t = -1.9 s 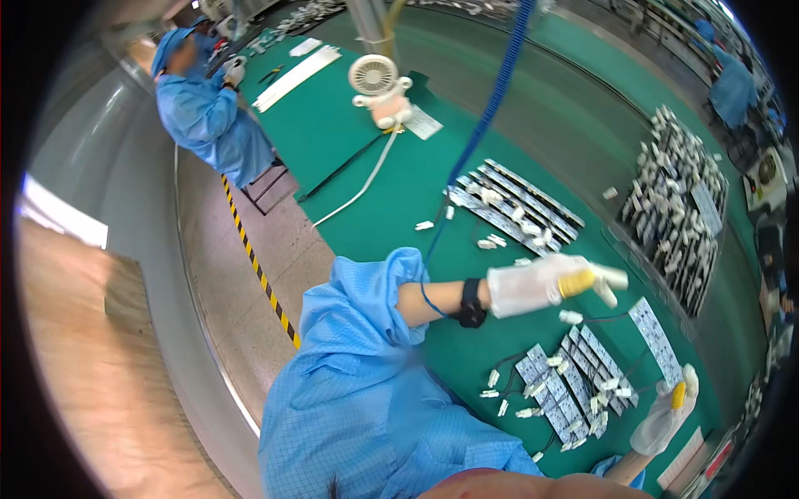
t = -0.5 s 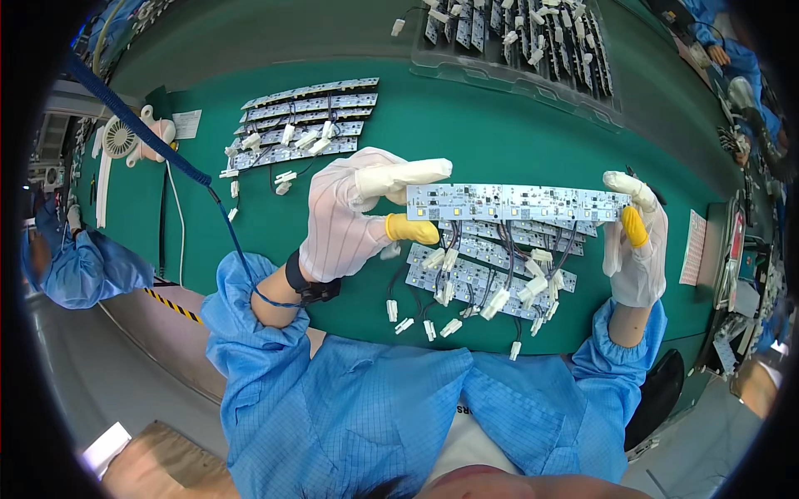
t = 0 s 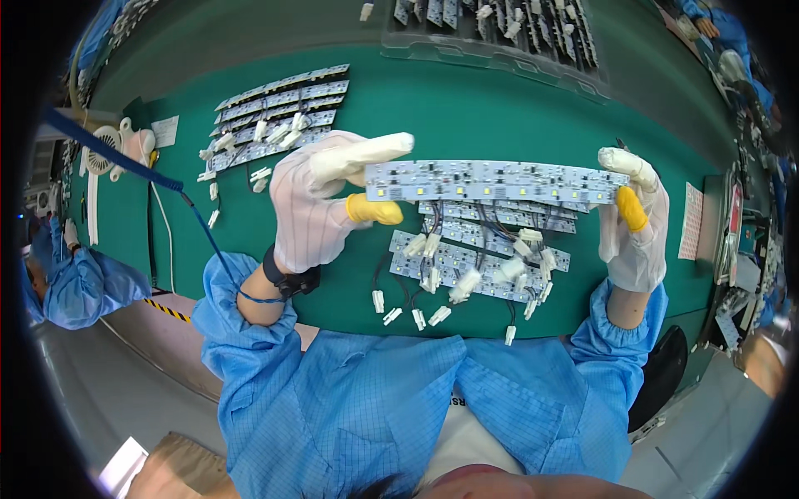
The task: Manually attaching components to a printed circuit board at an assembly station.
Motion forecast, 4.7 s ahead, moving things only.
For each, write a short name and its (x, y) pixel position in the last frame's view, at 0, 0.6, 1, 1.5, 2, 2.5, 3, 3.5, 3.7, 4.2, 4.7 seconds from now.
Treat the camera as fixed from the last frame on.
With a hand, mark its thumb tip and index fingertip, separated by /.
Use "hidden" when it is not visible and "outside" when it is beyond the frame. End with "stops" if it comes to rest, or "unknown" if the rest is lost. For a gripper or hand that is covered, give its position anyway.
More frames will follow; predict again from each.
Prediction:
long white LED circuit board with wires: (497, 182) (500, 184) (505, 180) (486, 178) (484, 163) (487, 174) (487, 172) (507, 156) stops
left hand: (406, 220)/(397, 144) (368, 180)/(352, 119) (370, 165)/(361, 115) (381, 201)/(368, 135) (391, 166)/(377, 110) (380, 198)/(359, 122) (397, 189)/(394, 133) (429, 196)/(425, 118) stops
right hand: (625, 192)/(602, 156) (608, 205)/(588, 168) (616, 215)/(581, 177) (631, 198)/(584, 156) (610, 192)/(588, 157) (615, 191)/(591, 158) (617, 183)/(585, 148) (631, 182)/(592, 134) (628, 190)/(586, 135) stops

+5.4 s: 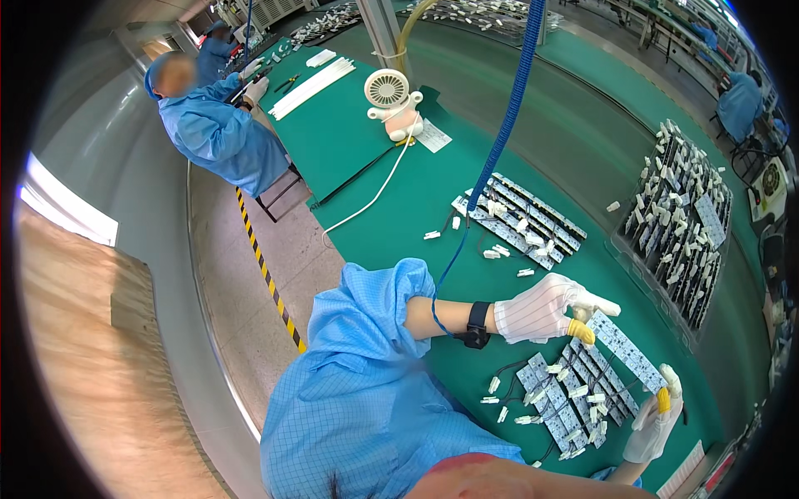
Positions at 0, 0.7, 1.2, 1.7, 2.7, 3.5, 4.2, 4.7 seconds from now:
long white LED circuit board with wires: (627, 352) (624, 352) (613, 356) (614, 348) (596, 352) (598, 356) (589, 339) (600, 352)
left hand: (589, 349)/(612, 309) (585, 343)/(610, 306) (576, 351)/(600, 315) (579, 331)/(591, 301) (579, 324)/(581, 284) (575, 336)/(584, 293) (590, 305)/(584, 272) (581, 331)/(589, 291)

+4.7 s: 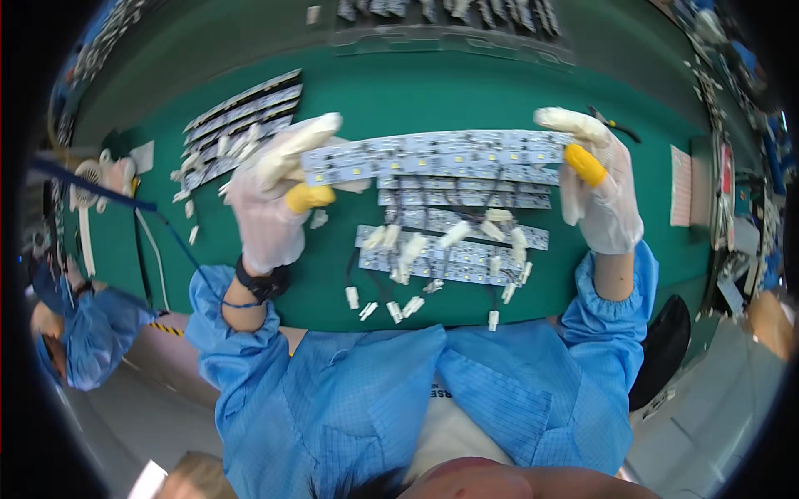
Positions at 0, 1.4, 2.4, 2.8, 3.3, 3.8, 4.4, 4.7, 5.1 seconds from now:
long white LED circuit board with wires: (437, 153) (445, 141) (434, 139) (424, 127) (246, 83) hidden hidden hidden hidden
stack of wired LED circuit boards: (240, 128) (240, 128) (240, 128) (240, 128) (240, 128) (217, 31) (192, 16) stops
long white LED circuit board with wires: (464, 183) (464, 183) (464, 183) (464, 183) (464, 183) (464, 183) (472, 153) (458, 198) (431, 227)
left hand: (329, 191)/(327, 123) (334, 144)/(326, 98) (298, 130)/(335, 120) (295, 131)/(332, 89) (197, 101)/(194, 69) (213, 29)/(201, 30) (287, 141)/(293, 105) (345, 252)/(333, 134) (353, 306)/(334, 211)
right hand: (595, 156)/(542, 119) (585, 157)/(547, 118) (596, 161)/(541, 138) (569, 152)/(533, 111) (543, 129)/(521, 90) (546, 130)/(526, 102) (541, 177)/(520, 142) (570, 208)/(566, 173) (607, 331)/(678, 139)

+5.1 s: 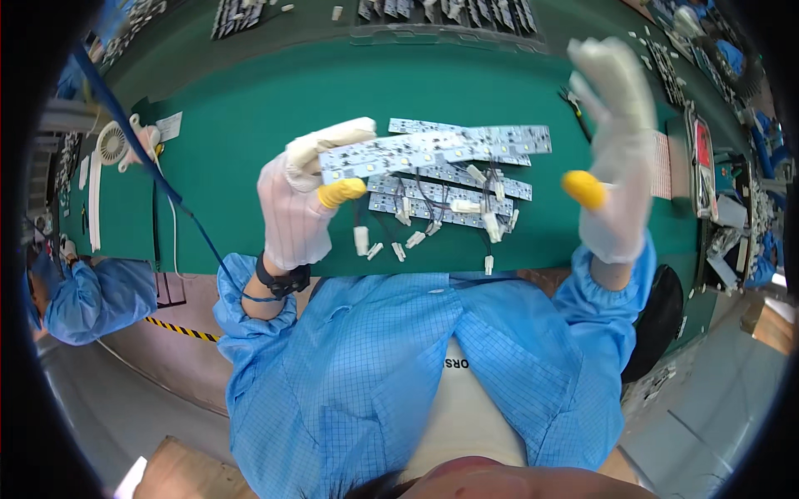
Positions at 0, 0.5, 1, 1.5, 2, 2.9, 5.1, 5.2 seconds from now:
long white LED circuit board with wires: (434, 147) (443, 142) (444, 138) (466, 121) (449, 129) (437, 114) (442, 99) (440, 101)
left hand: (371, 187)/(358, 132) (367, 170)/(352, 117) (362, 175)/(364, 121) (393, 148)/(385, 102) (379, 167)/(364, 125) (348, 148)/(351, 103) (343, 99)/(333, 76) (341, 99)/(332, 75)

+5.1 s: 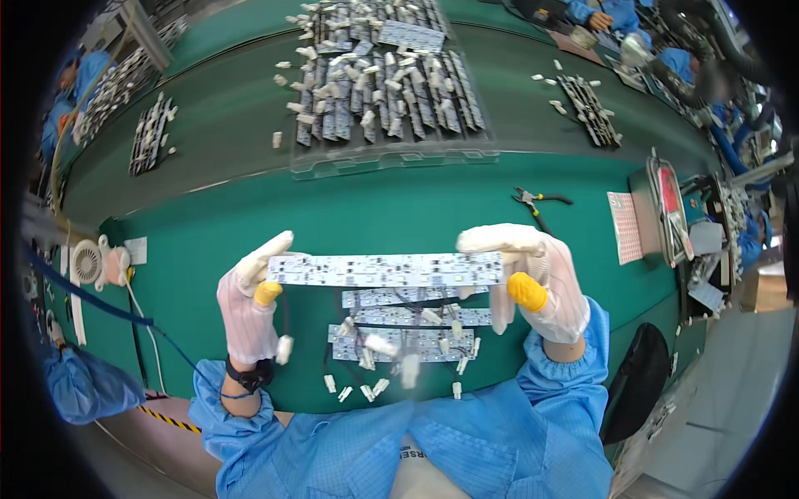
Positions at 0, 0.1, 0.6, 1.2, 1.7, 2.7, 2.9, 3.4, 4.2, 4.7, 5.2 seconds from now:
long white LED circuit board with wires: (385, 269) (382, 270) (380, 271) (379, 267) (378, 266) (373, 259) (389, 258) (376, 253) (238, 234) stops
bunch of wired LED circuit boards: (588, 111) (588, 111) (588, 111) (588, 111) (588, 111) (588, 111) (588, 111) (588, 111) (537, 98) (537, 82) (405, 226)
left hand: (288, 289)/(278, 239) (287, 286)/(277, 237) (309, 330)/(290, 259) (288, 303)/(287, 249) (281, 272)/(273, 229) (279, 305)/(299, 258) (294, 275)/(305, 255) (271, 263)/(301, 246) (224, 247)/(220, 213) (330, 287)/(343, 256) (323, 254)/(340, 218)
right hand: (512, 281)/(473, 235) (504, 278)/(468, 237) (502, 250)/(478, 219) (495, 249)/(473, 222) (486, 273)/(464, 236) (488, 230)/(462, 211) (490, 238)/(468, 239) (514, 250)/(466, 240) (526, 126)/(552, 84) (549, 102)/(543, 81) (445, 261)/(406, 208)

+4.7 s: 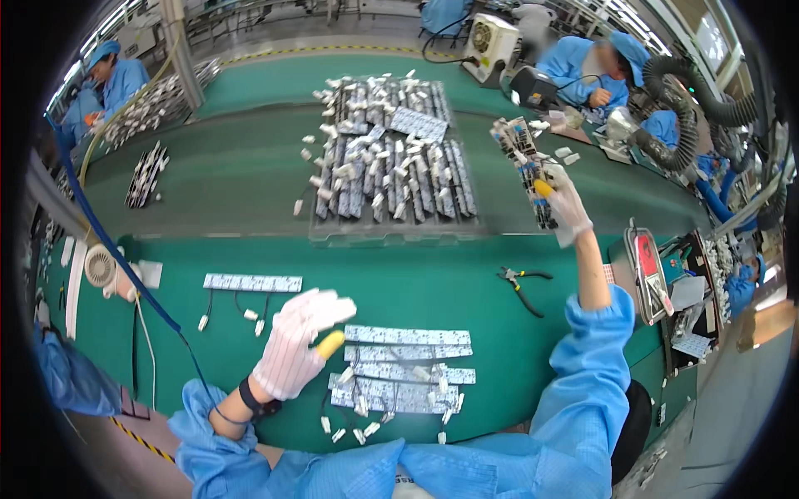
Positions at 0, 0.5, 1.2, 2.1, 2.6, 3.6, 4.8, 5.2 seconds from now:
bunch of wired LED circuit boards: (527, 168) (404, 294) (402, 302) stops
short white LED circuit board: hidden hidden (393, 349) (396, 351) (396, 355) (394, 351) (250, 265) (233, 274)
long circuit board with blue capacitors: hidden hidden (414, 282) (414, 282) (414, 282) (414, 282) (423, 275) (400, 275)
left hand: (336, 338)/(351, 313) (333, 310)/(352, 281) (389, 361)/(364, 293) (380, 376)/(377, 334) (380, 381)/(379, 331) (379, 372)/(372, 329) (229, 264)/(236, 249) (250, 302)/(338, 275)
right hand: (536, 187)/(532, 168) (437, 327)/(407, 279) (416, 344)/(390, 335) (425, 362)/(415, 330) (425, 364)/(415, 332) (429, 360)/(415, 326) (475, 270)/(466, 259) (465, 296)/(462, 285)

